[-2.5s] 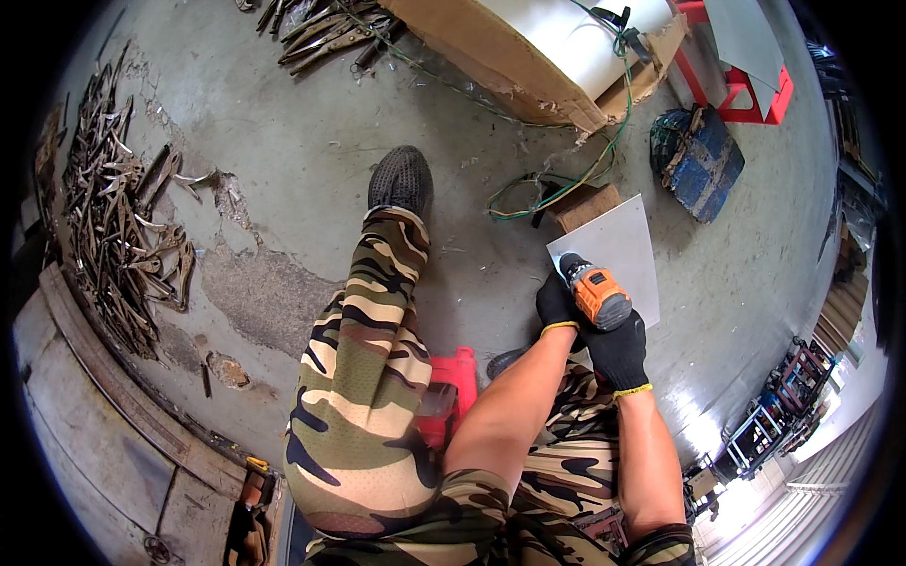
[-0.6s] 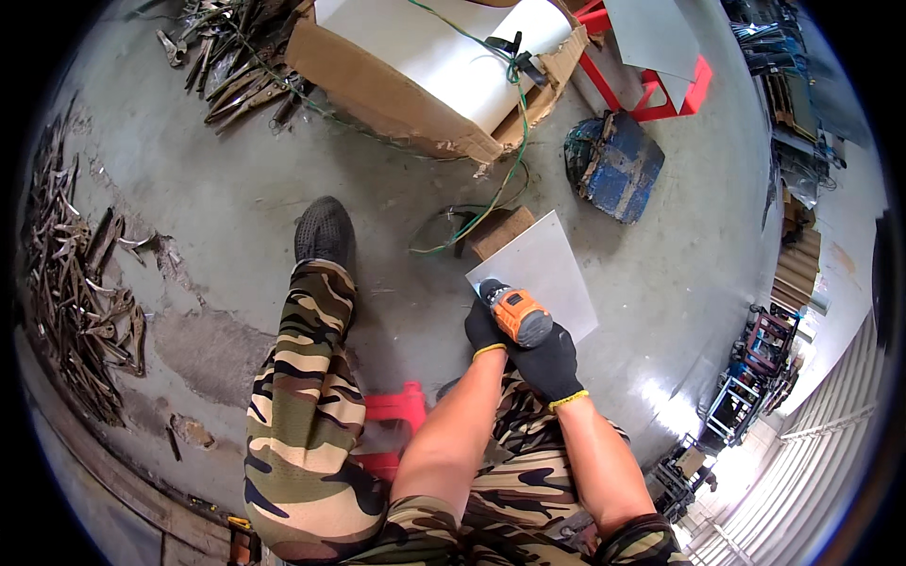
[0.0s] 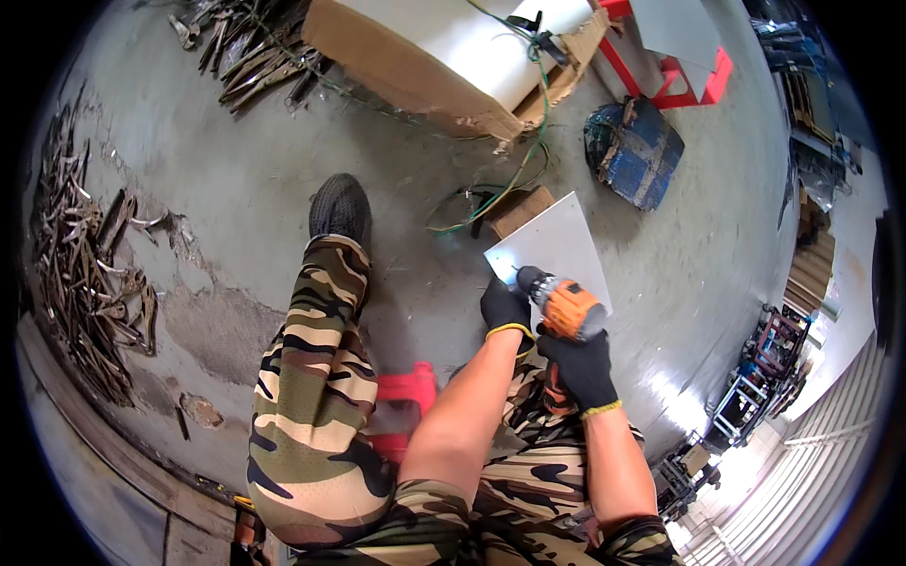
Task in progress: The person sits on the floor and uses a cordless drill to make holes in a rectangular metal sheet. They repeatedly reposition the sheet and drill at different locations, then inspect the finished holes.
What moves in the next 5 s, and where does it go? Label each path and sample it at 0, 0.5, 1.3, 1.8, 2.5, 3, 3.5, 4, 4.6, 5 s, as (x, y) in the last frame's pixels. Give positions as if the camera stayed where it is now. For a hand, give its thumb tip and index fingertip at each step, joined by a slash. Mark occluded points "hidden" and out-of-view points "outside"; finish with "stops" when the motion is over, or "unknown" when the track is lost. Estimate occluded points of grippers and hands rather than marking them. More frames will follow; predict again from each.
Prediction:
orange cordless drill: (569, 308) (676, 372) (697, 400) (707, 411) (708, 406) (713, 413) (710, 419) (698, 412) (669, 362) (644, 323)
rectangular metal sheet: (553, 263) (542, 266) (498, 259) (541, 298) (491, 263) (470, 261) (500, 275) (523, 261) (521, 275) (532, 277)
left hand: (523, 279)/(512, 277) (503, 257)/(486, 241) (452, 229)/(422, 206) (494, 317)/(495, 302) (500, 323)/(515, 332) (461, 236)/(429, 211) (477, 227)/(466, 225) (474, 254)/(469, 252) (489, 237)/(481, 238) (487, 239)/(478, 242)
right hand: (541, 339)/(549, 317) (642, 382)/(655, 351) (677, 409)/(683, 382) (693, 421)/(703, 387) (696, 407)/(701, 382) (696, 417)/(700, 383) (691, 424)/(697, 391) (678, 421)/(675, 393) (638, 404)/(642, 372) (609, 370)/(615, 349)

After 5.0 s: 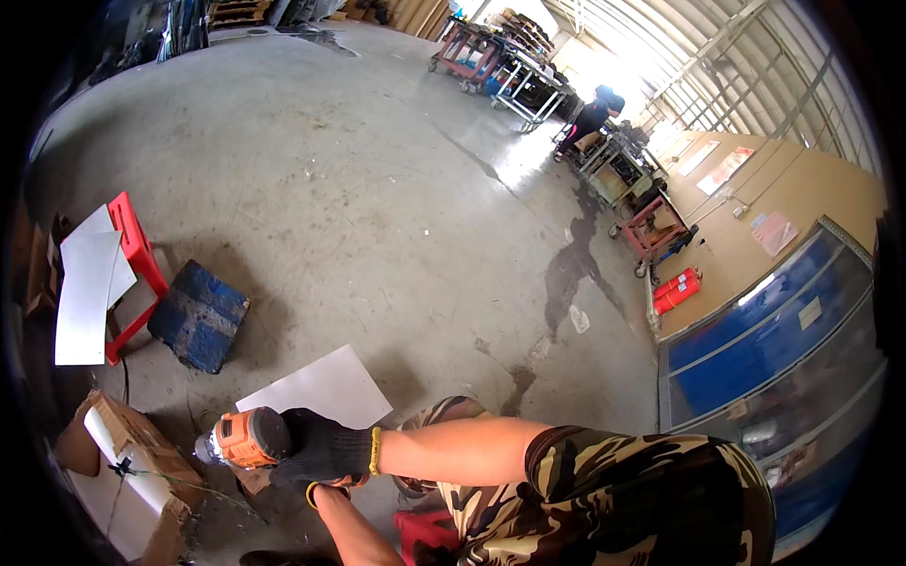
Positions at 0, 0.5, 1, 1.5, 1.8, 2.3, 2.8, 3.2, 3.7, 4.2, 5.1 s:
orange cordless drill: (249, 439) (275, 399) (319, 428) (318, 435) (316, 432) (318, 428) (318, 429) (318, 429) (320, 428) (318, 430) (315, 434)
rectangular metal sheet: (319, 403) (303, 409) (296, 404) stops
left hand: (280, 449)/(289, 449) (299, 442)/(303, 454) (298, 444)/(313, 453) (298, 449)/(310, 453) (304, 449)/(313, 453) stops
right hand: (283, 477)/(277, 457) (295, 431)/(287, 412) (338, 445)/(321, 426) stops

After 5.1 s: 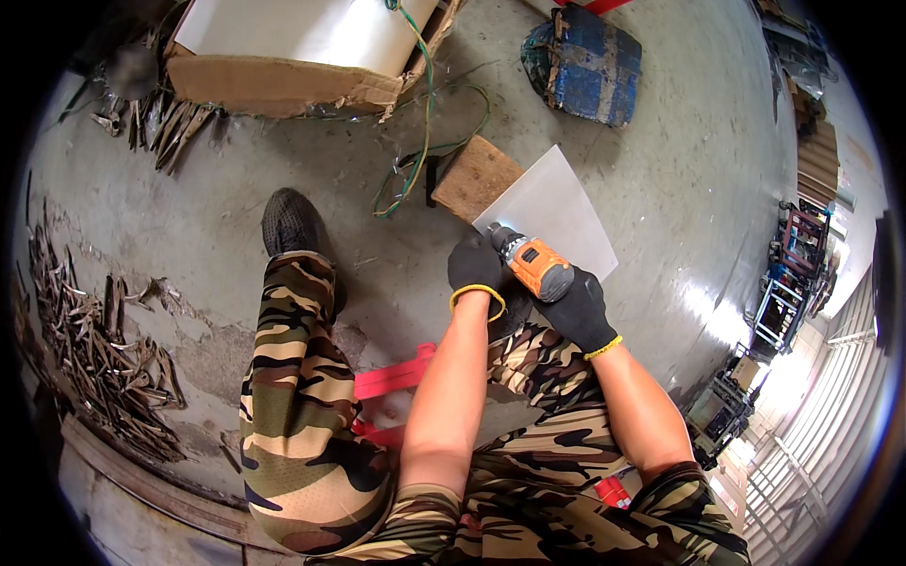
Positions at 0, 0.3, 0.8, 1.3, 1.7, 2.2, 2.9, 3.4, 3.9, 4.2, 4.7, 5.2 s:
orange cordless drill: (535, 266) (534, 266) (534, 264) (539, 262) (537, 260) (521, 268) (546, 247) (563, 248) (546, 246) stops
left hand: (484, 239)/(485, 245) (482, 236)/(483, 245) (480, 238)/(483, 244) (485, 233)/(484, 245) (482, 237)/(481, 246) (475, 244)/(473, 240) (499, 233)/(493, 231) (586, 222)/(564, 201) (586, 240)/(570, 242) stops
right hand: (535, 294)/(539, 263) (535, 294)/(538, 262) (537, 293)/(539, 266) (533, 294)/(537, 271) (532, 289)/(536, 270) (520, 291)/(528, 266) (537, 280)/(545, 265) (539, 277)/(544, 251) (556, 273)/(555, 246) (547, 265)/(546, 246) (531, 254)/(542, 222) (547, 263)/(530, 232)

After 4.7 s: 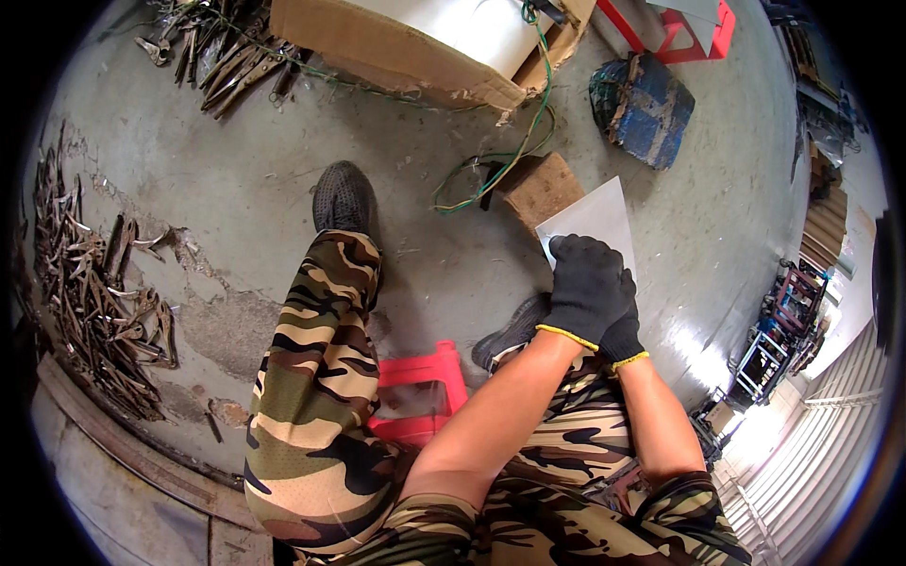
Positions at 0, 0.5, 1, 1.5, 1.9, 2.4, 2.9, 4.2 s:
orange cordless drill: (582, 269) (584, 269) (585, 265) (587, 262) (585, 261) (606, 277) (587, 289) (573, 278)
left hand: (623, 273)/(611, 274) (625, 274)/(613, 273) (624, 267)/(612, 267) (622, 260)/(612, 262) (518, 237)/(509, 230) (540, 263)/(527, 265) (475, 246)/(476, 245) (519, 246)/(531, 248)
right hand: (577, 274)/(588, 246) (581, 284)/(572, 253) (574, 290)/(577, 255) (583, 289)/(595, 260) (584, 293)/(590, 282) (588, 309)/(592, 289) (579, 317)/(584, 298) (559, 305)/(566, 291)

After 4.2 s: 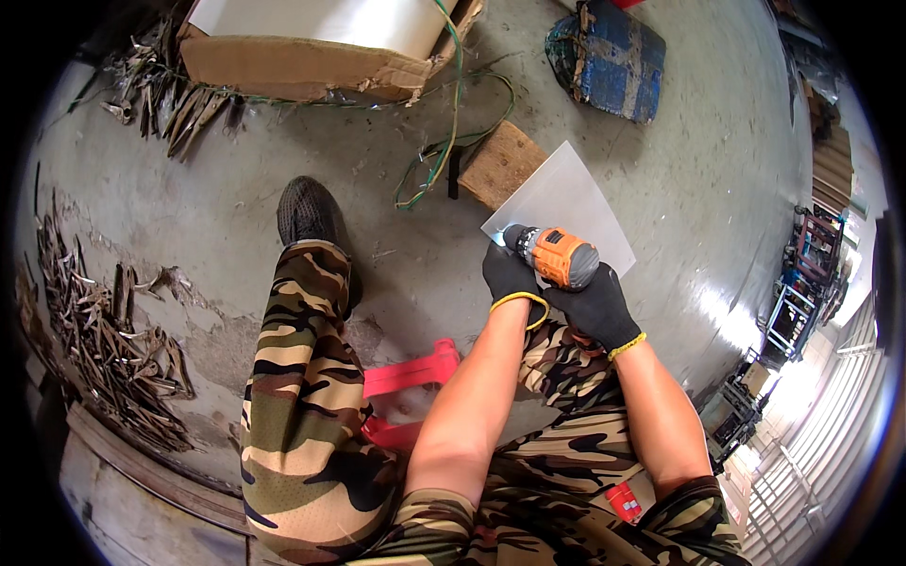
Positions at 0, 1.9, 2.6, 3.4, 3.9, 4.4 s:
orange cordless drill: (556, 256) (561, 229) (559, 215) (560, 234) (559, 242) (582, 249)
left hand: (502, 231)/(515, 231) (531, 236)/(526, 228) stops
right hand: (544, 288)/(552, 271) (566, 264)/(572, 257) (574, 247)/(580, 234) (567, 258)/(573, 252) (566, 266)/(572, 261) (565, 293)/(570, 275)

